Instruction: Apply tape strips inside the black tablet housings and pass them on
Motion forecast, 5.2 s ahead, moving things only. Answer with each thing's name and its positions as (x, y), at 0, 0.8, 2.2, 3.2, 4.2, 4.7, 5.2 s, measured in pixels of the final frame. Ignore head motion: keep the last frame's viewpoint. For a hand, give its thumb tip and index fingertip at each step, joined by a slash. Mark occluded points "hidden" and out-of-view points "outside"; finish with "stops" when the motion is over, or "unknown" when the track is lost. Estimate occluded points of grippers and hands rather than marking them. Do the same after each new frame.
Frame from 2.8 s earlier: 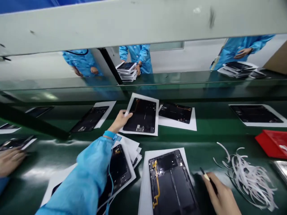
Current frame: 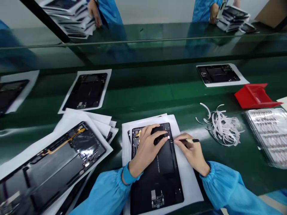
black tweezers with yellowish band: (188, 141) (189, 141) (192, 135) outside (216, 149) (205, 164) (165, 146)
white tape backing strip: hidden hidden hidden (162, 192) (192, 141) hidden hidden
left hand: (165, 137)/(167, 131) (163, 139)/(164, 141) (163, 140)/(164, 138) (161, 209)/(168, 207) unknown
right hand: (176, 140)/(175, 142) (176, 139)/(175, 141) (188, 130)/(178, 132) outside/(164, 202) (212, 147)/(202, 141) (193, 155)/(188, 145) (156, 149)/(156, 145)

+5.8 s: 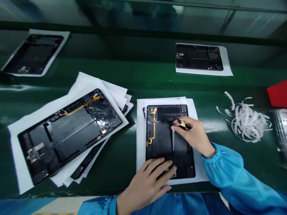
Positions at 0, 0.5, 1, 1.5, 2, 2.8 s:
right hand: (172, 126)/(174, 125) (172, 125)/(175, 127) (171, 125)/(172, 125) (170, 126)/(171, 125) (178, 124)/(171, 125) (179, 125)/(170, 125)

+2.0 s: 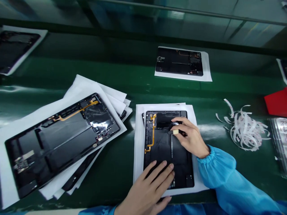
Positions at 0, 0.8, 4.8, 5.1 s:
black tablet housing on white sheet: (179, 62) (179, 62) (173, 170) (175, 168)
black tweezers with yellowish band: (176, 132) (175, 132) (201, 146) (220, 152)
right hand: (177, 131)/(170, 132) (178, 132)/(169, 132) (194, 147)/(193, 144) (219, 141)/(206, 144)

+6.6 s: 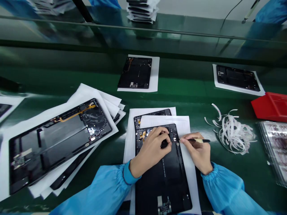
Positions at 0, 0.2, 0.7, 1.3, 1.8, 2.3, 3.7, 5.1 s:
black tweezers with yellowish band: (196, 141) (193, 141) (192, 143) (199, 143) (161, 142) outside (280, 161) (166, 148)
left hand: (168, 142)/(170, 144) (168, 143)/(170, 144) (168, 142)/(171, 144) (169, 142)/(170, 136) (158, 194)/(163, 197) (165, 203)/(168, 198) (148, 204)/(153, 204) outside/(169, 197)
right hand: (182, 138)/(185, 140) (179, 140)/(181, 142) (180, 141)/(181, 143) (202, 134)/(192, 143) (161, 146)/(161, 145) outside/(163, 202) (267, 155)/(264, 143) (164, 146)/(160, 148)

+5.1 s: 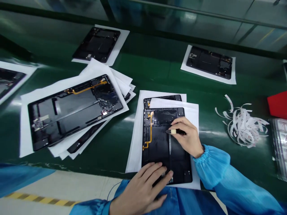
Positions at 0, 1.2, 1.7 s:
left hand: (168, 193)/(173, 174) (168, 187)/(173, 173) (170, 190)/(173, 174)

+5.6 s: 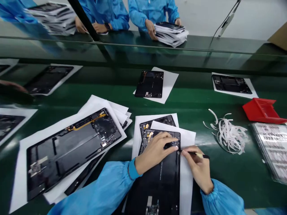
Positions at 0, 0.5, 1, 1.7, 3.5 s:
black tweezers with yellowish band: (196, 155) (196, 153) (196, 152) (197, 155) (164, 202)
left hand: (176, 146)/(178, 139) (172, 148)/(172, 151) (171, 148)/(172, 151) (171, 148)/(172, 150) (157, 190)/(171, 184)
right hand: (183, 150)/(183, 152) (184, 149)/(184, 152) (182, 149)/(182, 150) (185, 151)/(185, 154) (178, 192)/(168, 179)

